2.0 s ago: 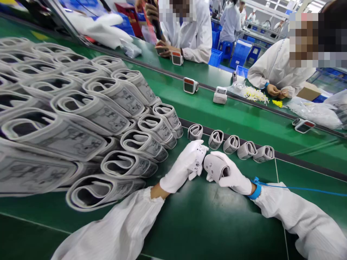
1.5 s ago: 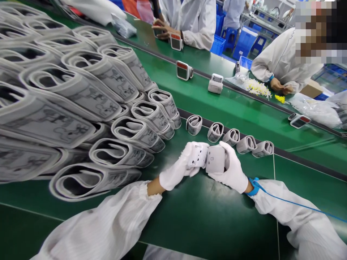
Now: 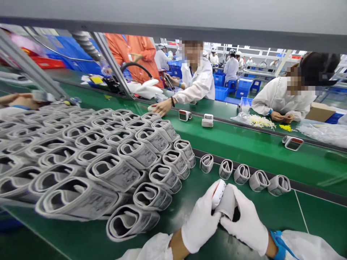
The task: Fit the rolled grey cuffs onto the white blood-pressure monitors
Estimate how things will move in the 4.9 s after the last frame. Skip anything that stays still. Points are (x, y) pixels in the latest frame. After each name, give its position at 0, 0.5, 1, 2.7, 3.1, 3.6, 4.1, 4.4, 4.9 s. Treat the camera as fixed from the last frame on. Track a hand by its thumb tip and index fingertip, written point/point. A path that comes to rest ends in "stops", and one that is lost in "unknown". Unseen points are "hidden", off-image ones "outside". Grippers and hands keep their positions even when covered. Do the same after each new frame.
white blood-pressure monitor: (218, 194) (221, 195) (223, 202) (227, 197) (235, 214) outside (294, 134) (285, 134) (285, 134)
rolled grey cuff: (228, 202) (223, 214) (223, 223) (233, 214) (244, 220) (338, 144) (290, 138) (277, 139) (277, 139)
white blood-pressure monitor: hidden hidden hidden outside outside outside outside (336, 162) outside
left hand: (215, 212)/(219, 181) (218, 185)/(222, 194) (220, 190)/(219, 205) (229, 203)/(227, 190) (226, 229)/(227, 202) (235, 221)/(245, 204) (241, 221)/(250, 202) (241, 221)/(249, 203) (252, 229)/(255, 204)
right hand: (225, 217)/(225, 186) (230, 203)/(224, 187) (225, 213)/(220, 201) (266, 226)/(253, 186) (236, 230)/(227, 195) (294, 133)/(294, 133) (280, 138)/(288, 136) (320, 162)/(337, 162) (305, 147)/(311, 137)

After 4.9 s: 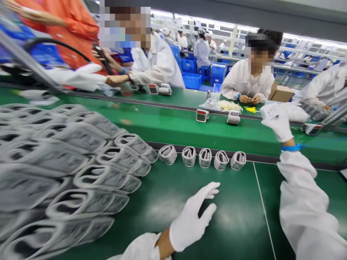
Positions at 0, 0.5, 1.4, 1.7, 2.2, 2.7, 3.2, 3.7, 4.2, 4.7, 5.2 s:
white blood-pressure monitor: (269, 113) (171, 201) (191, 187) (184, 190) (175, 190) (173, 186) (178, 190) (182, 194) (176, 195) (178, 184) (172, 183)
rolled grey cuff: (238, 160) (238, 160) (214, 176) (202, 184) (189, 183) (194, 177) (190, 186) (192, 192) (194, 191) (197, 184) (182, 199)
left hand: (211, 204)/(214, 182) (196, 192)/(194, 172) (202, 198)/(197, 171) (178, 177)/(196, 171) (166, 177)/(189, 174) (149, 174)/(182, 169) (167, 180)/(191, 180) (173, 184)/(190, 183) (194, 201)/(184, 169) (190, 197)/(187, 169) (179, 180)/(185, 176)
right hand: (260, 124)/(265, 115) (215, 186)/(211, 169) unknown

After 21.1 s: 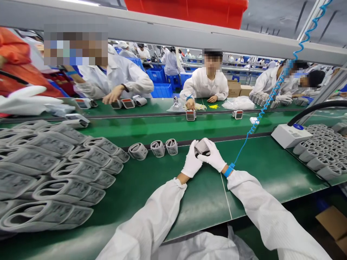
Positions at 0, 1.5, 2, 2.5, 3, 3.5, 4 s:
rolled grey cuff: (202, 147) (202, 148) (209, 150) (209, 150) (209, 149) (209, 148) (189, 160)
white blood-pressure monitor: (254, 121) (254, 121) (230, 123) (193, 127) (158, 164) (161, 161) (171, 157)
left hand: (203, 156)/(197, 141) (204, 152)/(196, 143) (204, 155)/(205, 147) (193, 151)/(189, 139) (168, 156)/(177, 152) (164, 156)/(177, 152) (181, 170)/(177, 152)
right hand: (200, 156)/(204, 139) (208, 148)/(207, 130) unknown

